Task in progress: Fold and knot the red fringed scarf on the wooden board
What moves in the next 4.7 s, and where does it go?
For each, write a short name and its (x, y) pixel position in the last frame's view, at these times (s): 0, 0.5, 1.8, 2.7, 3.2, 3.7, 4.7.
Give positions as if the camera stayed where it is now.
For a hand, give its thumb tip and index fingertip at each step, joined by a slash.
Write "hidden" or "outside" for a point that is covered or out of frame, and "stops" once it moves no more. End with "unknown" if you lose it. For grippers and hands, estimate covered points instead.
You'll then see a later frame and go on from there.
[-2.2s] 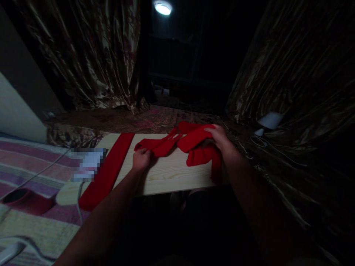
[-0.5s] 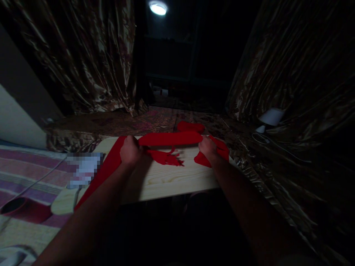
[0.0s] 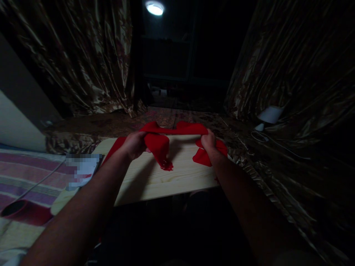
red fringed scarf: (177, 132) (180, 147) (177, 142) (175, 145) (178, 145) (180, 147) (178, 145)
right hand: (205, 136)/(205, 130) (196, 142)/(193, 141) (161, 184)/(156, 182) (206, 142)/(205, 139) (213, 128)/(213, 129) (194, 145)/(192, 141) (189, 142)/(189, 137)

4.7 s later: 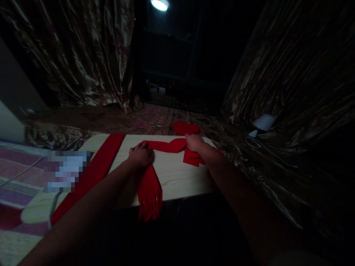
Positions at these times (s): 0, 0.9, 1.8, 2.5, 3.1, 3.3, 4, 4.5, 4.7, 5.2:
red fringed scarf: (175, 146) (178, 147) (177, 144) (175, 134) (176, 147) (177, 142) (176, 146) (178, 147) stops
left hand: (153, 153)/(153, 151) (153, 156)/(149, 152) (152, 156)/(148, 151) (148, 156)/(147, 151) (145, 153)/(144, 148) (146, 153)/(143, 146) (146, 153)/(144, 150) (147, 153)/(144, 149) stops
right hand: (187, 144)/(187, 138) (200, 155)/(201, 138) (200, 153)/(195, 149) (201, 127)/(205, 116) (198, 141)/(189, 132) (200, 144)/(195, 134) (193, 158)/(183, 150) unknown

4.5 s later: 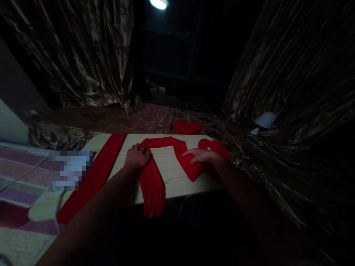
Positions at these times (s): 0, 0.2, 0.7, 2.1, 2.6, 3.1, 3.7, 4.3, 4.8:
red fringed scarf: (179, 146) (180, 146) (182, 148) (185, 150) (186, 152) (182, 154) (179, 152) (179, 158) (182, 158)
left hand: (149, 152)/(145, 149) (150, 151)/(146, 148) (150, 150)/(145, 148) (146, 150)/(147, 147) (157, 180)/(165, 173) (154, 188)/(165, 174) (159, 186)/(167, 175) (158, 178)/(166, 172) (167, 204)/(176, 179)

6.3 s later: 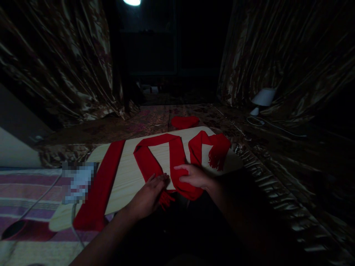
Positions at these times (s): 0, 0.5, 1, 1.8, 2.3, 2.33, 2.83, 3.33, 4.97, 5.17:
red fringed scarf: (177, 154) (174, 153) (172, 154) (169, 158) (171, 156) (172, 156) (173, 155) (170, 155) (161, 153) (161, 157)
left hand: (158, 197)/(171, 182) (158, 178)/(158, 171) (173, 148)/(170, 141) (152, 149)/(152, 146) (153, 151)/(152, 145) (153, 151)/(152, 145) (157, 151)/(153, 144) (157, 152)/(153, 144) (151, 169)/(151, 164) (151, 170)/(151, 164)
right hand: (180, 180)/(173, 168) (171, 186)/(167, 170) unknown

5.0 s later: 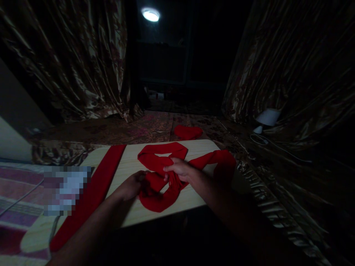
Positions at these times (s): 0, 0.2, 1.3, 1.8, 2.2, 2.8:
red fringed scarf: (164, 166) (163, 169) (161, 175) (161, 178) (161, 179) (162, 176)
right hand: (160, 172)/(163, 166) (163, 179)/(162, 175) (164, 191)/(167, 189) (181, 223)/(187, 212) (200, 230)/(188, 223) (178, 175)/(175, 175)

